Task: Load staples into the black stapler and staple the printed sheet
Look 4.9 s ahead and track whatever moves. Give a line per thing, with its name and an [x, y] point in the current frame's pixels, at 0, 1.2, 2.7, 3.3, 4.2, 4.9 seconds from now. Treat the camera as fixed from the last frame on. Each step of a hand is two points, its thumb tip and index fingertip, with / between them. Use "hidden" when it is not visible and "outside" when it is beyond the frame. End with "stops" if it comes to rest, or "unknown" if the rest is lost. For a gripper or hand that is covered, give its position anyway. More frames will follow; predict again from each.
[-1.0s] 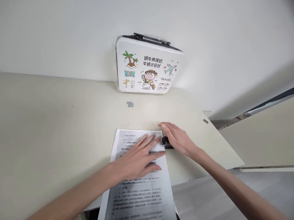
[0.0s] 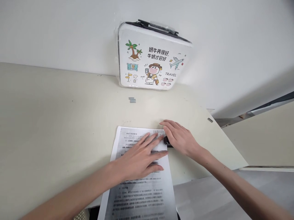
black stapler with orange button: [167, 141] [179, 140] [190, 140] [201, 133] [144, 126] [140, 124]
printed paper sheet: [139, 178] [132, 174] [132, 160] [187, 127] stops
left hand: [164, 171]/[170, 154] [155, 157]/[163, 144] [117, 192]/[129, 160] [194, 145]/[191, 128] [124, 114]/[124, 114] [113, 105]/[117, 111]
right hand: [167, 128]/[160, 126] [185, 145]/[183, 138] [198, 145]/[191, 139] [213, 142]/[203, 134] [148, 131]/[147, 125] [154, 119]/[147, 120]

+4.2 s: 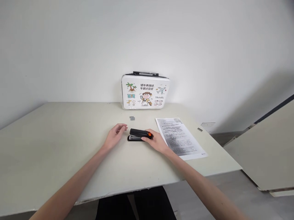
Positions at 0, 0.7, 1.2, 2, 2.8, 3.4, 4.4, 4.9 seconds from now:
black stapler with orange button: [140, 135] [138, 135] [138, 135] [135, 134] [142, 131] [132, 126] [119, 118] [119, 118]
left hand: [126, 126]/[126, 127] [119, 121]/[122, 125] [117, 120]/[121, 125] [121, 129]/[129, 128] [130, 132]/[131, 125] [116, 126]/[119, 126] [111, 124]/[122, 123] [117, 124]/[127, 125]
right hand: [143, 137]/[143, 134] [147, 129]/[143, 131] [141, 136]/[142, 133] [146, 136]/[137, 135] [151, 133]/[146, 129] [132, 129]/[136, 127] [116, 138]/[114, 132] [177, 130]/[179, 126]

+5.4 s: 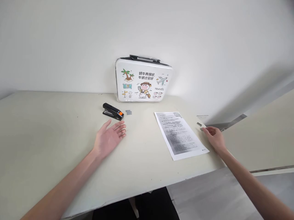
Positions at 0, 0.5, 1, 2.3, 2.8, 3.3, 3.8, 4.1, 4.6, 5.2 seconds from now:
black stapler with orange button: [113, 112] [113, 112] [113, 112] [113, 112] [113, 112] [114, 114] [124, 118] [145, 123] [165, 132] [168, 133]
printed paper sheet: [178, 134] [178, 134] [176, 133] [113, 160] [117, 160] [117, 161] [116, 163] [115, 161] [111, 154] [110, 152]
left hand: [112, 121]/[123, 122] [113, 121]/[120, 121] [116, 122]/[121, 124] [132, 140]/[129, 130] [130, 138]/[129, 130] [129, 139]/[128, 130] [129, 141]/[130, 133] [129, 140]/[130, 132] [123, 135]/[124, 127] [122, 132]/[122, 125]
right hand: [204, 129]/[207, 129] [206, 138]/[206, 136] [192, 137]/[187, 127] [124, 180]/[127, 151] [133, 145]/[131, 136] [118, 120]/[120, 114] [129, 124]/[130, 120] [150, 128]/[152, 125] [173, 136]/[172, 131] [180, 130]/[174, 129]

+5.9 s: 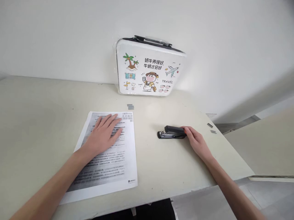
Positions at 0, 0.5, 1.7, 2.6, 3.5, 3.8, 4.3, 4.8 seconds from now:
left hand: [121, 130]/[122, 121] [124, 130]/[125, 123] [153, 130]/[149, 124] [131, 106]/[130, 106] [154, 126]/[158, 121] [158, 133]/[159, 129] stops
right hand: [186, 129]/[180, 129] [183, 131]/[179, 129] [180, 135]/[179, 129] stops

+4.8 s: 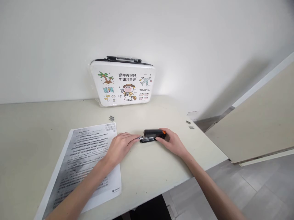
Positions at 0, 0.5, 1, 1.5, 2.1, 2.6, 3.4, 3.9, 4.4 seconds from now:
black stapler with orange button: [153, 136] [154, 135] [154, 138] [153, 145] stops
printed paper sheet: [86, 167] [86, 167] [86, 167] [86, 167] [86, 167] [86, 167] [86, 175] [104, 197] [114, 201]
left hand: [138, 140]/[140, 138] [138, 140]/[139, 138] [133, 146]/[134, 146] [141, 153]/[140, 152] [145, 152]/[140, 150] [121, 130]/[119, 129] [109, 127]/[106, 128] [128, 139]/[125, 137] [128, 141]/[128, 141]
right hand: [158, 138]/[158, 132] [158, 138]/[158, 132] [159, 139]/[158, 133] [157, 146]/[156, 140] stops

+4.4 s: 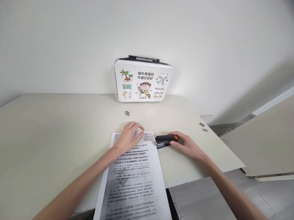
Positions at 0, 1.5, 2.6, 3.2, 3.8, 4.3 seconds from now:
black stapler with orange button: [165, 141] [158, 144] [158, 143] [157, 143] [159, 143] [160, 142]
left hand: [143, 133]/[143, 132] [152, 165]/[158, 152] [152, 165]/[157, 153] unknown
right hand: [171, 142]/[168, 136] [151, 130]/[149, 134] [152, 129]/[149, 129] [152, 130]/[148, 131] [152, 129]/[149, 130] [153, 127]/[150, 129]

